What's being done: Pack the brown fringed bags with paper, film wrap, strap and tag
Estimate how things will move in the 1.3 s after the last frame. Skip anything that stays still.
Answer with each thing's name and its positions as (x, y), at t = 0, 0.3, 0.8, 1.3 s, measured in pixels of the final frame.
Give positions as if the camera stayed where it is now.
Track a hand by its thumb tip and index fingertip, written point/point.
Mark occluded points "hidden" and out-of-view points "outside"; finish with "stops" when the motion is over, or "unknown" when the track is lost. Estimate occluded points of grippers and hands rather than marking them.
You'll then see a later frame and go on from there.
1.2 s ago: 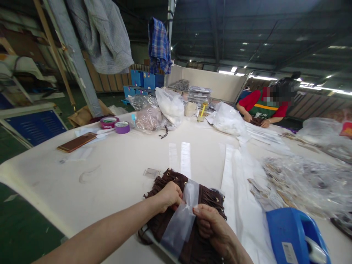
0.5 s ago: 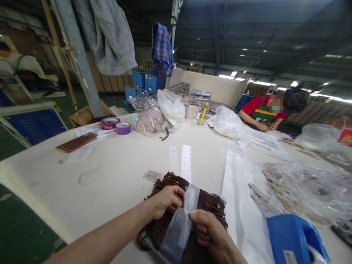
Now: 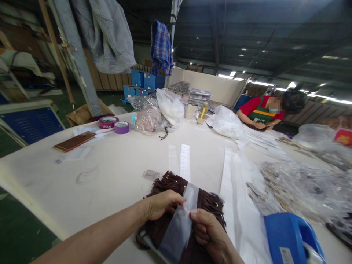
left hand: (186, 206)/(186, 212) (189, 218)/(181, 218) (191, 216)/(179, 219) (184, 221)/(175, 218)
right hand: (193, 215)/(197, 220) (192, 214)/(196, 220) (192, 214)/(196, 221) (184, 221)/(195, 237)

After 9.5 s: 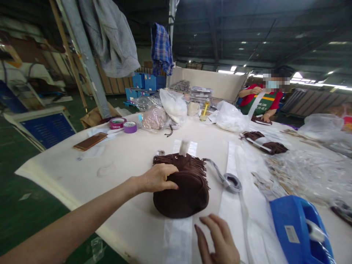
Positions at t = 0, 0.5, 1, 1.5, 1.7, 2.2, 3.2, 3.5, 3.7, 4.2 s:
left hand: (177, 188)/(177, 181) (169, 186)/(172, 175) (160, 199)/(161, 187) (160, 190)/(155, 184) (160, 190)/(151, 186) (160, 183)/(150, 182) (160, 187)/(153, 183) (160, 185)/(162, 182) (155, 186)/(163, 185) (158, 190)/(161, 191)
right hand: (201, 229)/(199, 219) (214, 183)/(213, 183) (206, 201)/(203, 189) (201, 196)/(207, 194) (200, 195)/(208, 195) (199, 191)/(209, 193) (195, 192)/(207, 194) (194, 192)/(206, 196) (198, 194)/(204, 199) (203, 198)/(202, 199)

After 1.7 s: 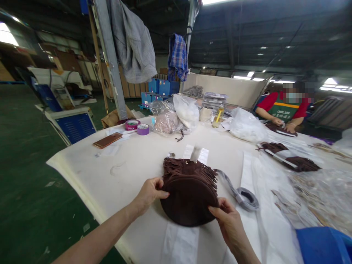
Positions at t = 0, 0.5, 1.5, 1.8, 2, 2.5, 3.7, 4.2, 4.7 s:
brown fringed bag: (190, 192) (191, 192) (190, 190) (190, 189) (187, 190) (188, 189) (186, 188) stops
left hand: (169, 196)/(160, 190) (169, 188)/(159, 185) (169, 192)/(162, 186) (169, 190)/(171, 186) (164, 190)/(172, 190) (166, 194)/(169, 195) (196, 206)/(196, 187) (151, 187)/(155, 189) (163, 192)/(161, 187)
right hand: (212, 207)/(220, 209) (210, 202)/(222, 206) (205, 202)/(219, 207) (204, 203)/(218, 209) (208, 205)/(215, 212) (213, 210)/(213, 212) (194, 214)/(180, 203) (186, 220)/(181, 201) unknown

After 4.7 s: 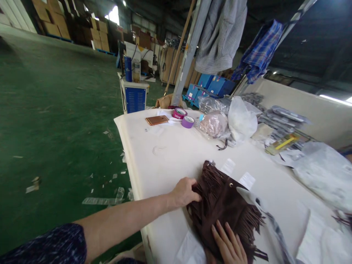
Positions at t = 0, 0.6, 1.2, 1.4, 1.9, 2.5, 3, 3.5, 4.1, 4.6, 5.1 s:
brown fringed bag: (224, 213) (217, 212) (219, 212) (219, 212) (225, 216) (223, 217) (221, 217) (214, 214) (220, 214) (217, 209) (228, 199)
coiled film-wrapped strap: (281, 246) (281, 246) (281, 246) (281, 246) (281, 246) (281, 246) (281, 246) (281, 246) (281, 246) (281, 246) outside
left hand: (197, 201)/(195, 194) (190, 195)/(193, 188) (228, 221)/(232, 210) (225, 216)/(229, 205) (225, 213)/(228, 207) (223, 212)/(226, 206) (226, 220)/(228, 208) (223, 220)/(227, 208) (232, 180)/(230, 180) (249, 198)/(234, 200) (259, 210)/(242, 204)

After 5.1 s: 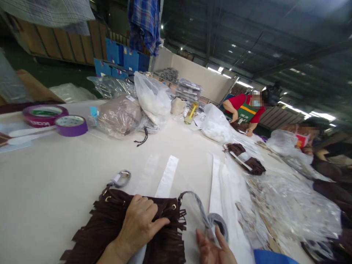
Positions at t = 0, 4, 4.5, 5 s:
brown fringed bag: (132, 233) hidden hidden (125, 230)

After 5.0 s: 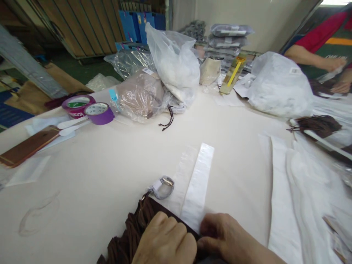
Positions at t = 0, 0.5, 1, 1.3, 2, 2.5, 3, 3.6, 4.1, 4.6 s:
brown fringed bag: (154, 241) (165, 263) outside outside outside outside outside outside outside outside
left hand: (195, 242)/(183, 257) outside/(188, 248) outside/(186, 227) outside/(180, 241) outside/(185, 255) (210, 210)/(196, 201) (203, 246)/(206, 220) outside outside unknown
right hand: (201, 244)/(203, 242) (212, 254)/(204, 257) (205, 257)/outside (202, 261)/(200, 263) outside outside outside outside outside outside

